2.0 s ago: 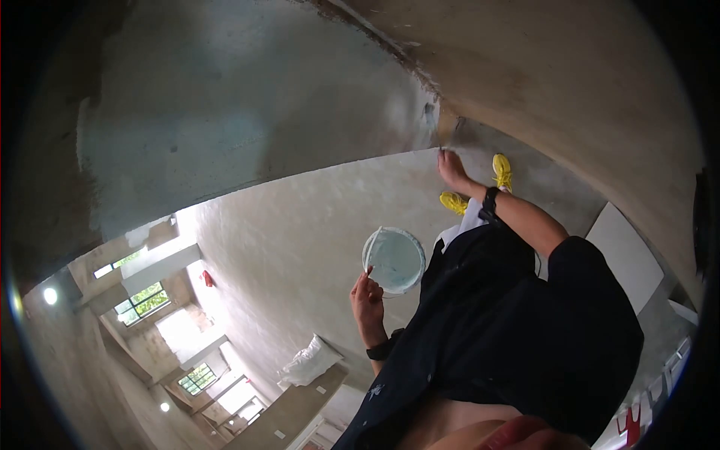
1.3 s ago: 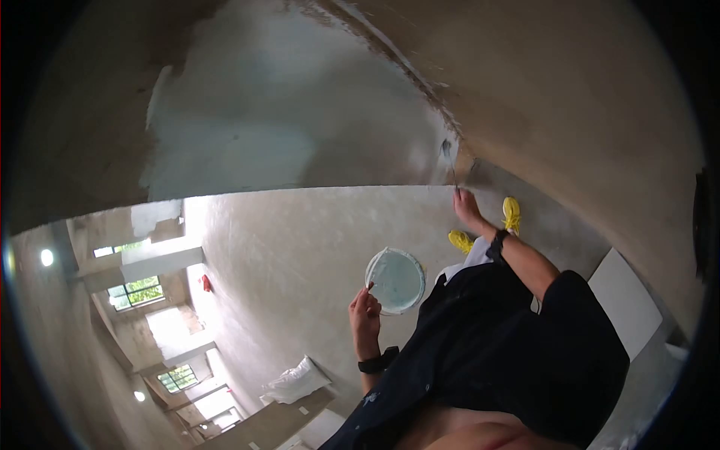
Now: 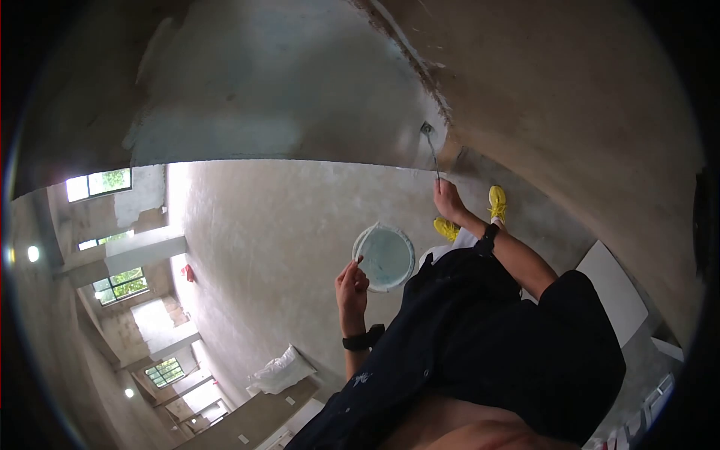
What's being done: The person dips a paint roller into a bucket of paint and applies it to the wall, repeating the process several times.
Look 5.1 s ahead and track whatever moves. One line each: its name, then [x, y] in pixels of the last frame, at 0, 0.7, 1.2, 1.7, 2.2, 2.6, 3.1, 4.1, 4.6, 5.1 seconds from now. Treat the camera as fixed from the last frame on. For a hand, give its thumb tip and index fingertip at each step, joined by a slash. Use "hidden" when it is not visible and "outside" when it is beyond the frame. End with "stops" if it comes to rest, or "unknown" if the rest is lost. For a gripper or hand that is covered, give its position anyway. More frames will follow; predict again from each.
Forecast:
white paint bucket: [384, 256] [384, 257] [385, 257] [384, 258] [377, 268] [373, 278] [370, 305] [377, 217] [391, 220] [392, 215]
small paint roller: [433, 154] [437, 150] [441, 138] [444, 139] [446, 156] [439, 155] [436, 153] [476, 176] [481, 176] [480, 172]
left hand: [354, 264]/[361, 258] [354, 266]/[361, 260] [355, 266]/[361, 260] [357, 273]/[363, 268] [354, 277]/[359, 274] [354, 291]/[358, 290] [348, 311]/[353, 311] [351, 225]/[354, 224] [378, 225]/[379, 224] [382, 220]/[383, 219]
right hand: [434, 179]/[436, 184] [433, 170]/[434, 180] [444, 157]/[445, 172] [439, 161]/[441, 170] [445, 171]/[446, 179] [437, 173]/[438, 180] [437, 168]/[440, 175] [483, 190]/[484, 196] stops

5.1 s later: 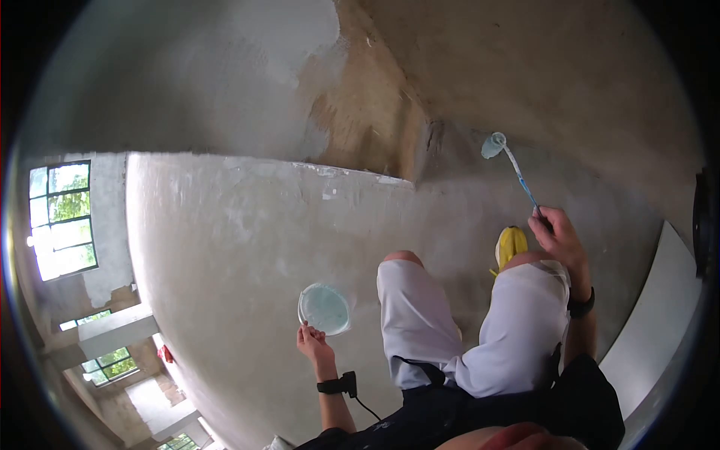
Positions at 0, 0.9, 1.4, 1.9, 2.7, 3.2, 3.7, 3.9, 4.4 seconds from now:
white paint bucket: [325, 308] [330, 271] [376, 271] stops
small paint roller: [515, 168] [417, 223] [391, 237] [387, 251] [384, 263] [382, 261] [386, 258] [386, 262] [390, 244]
left hand: [303, 325]/[307, 321] [316, 297]/[314, 284] [351, 287]/[350, 278] [359, 305]/[349, 298] [369, 346]/[354, 327] [367, 348]/[352, 328] [368, 347]/[349, 329] stops
right hand: [532, 220]/[538, 226] [452, 234]/[461, 229] [420, 239]/[439, 242] [413, 252]/[433, 259] [401, 261]/[417, 268] [399, 260]/[406, 266] [406, 258]/[414, 267] [399, 259]/[413, 267] [420, 249]/[431, 255]

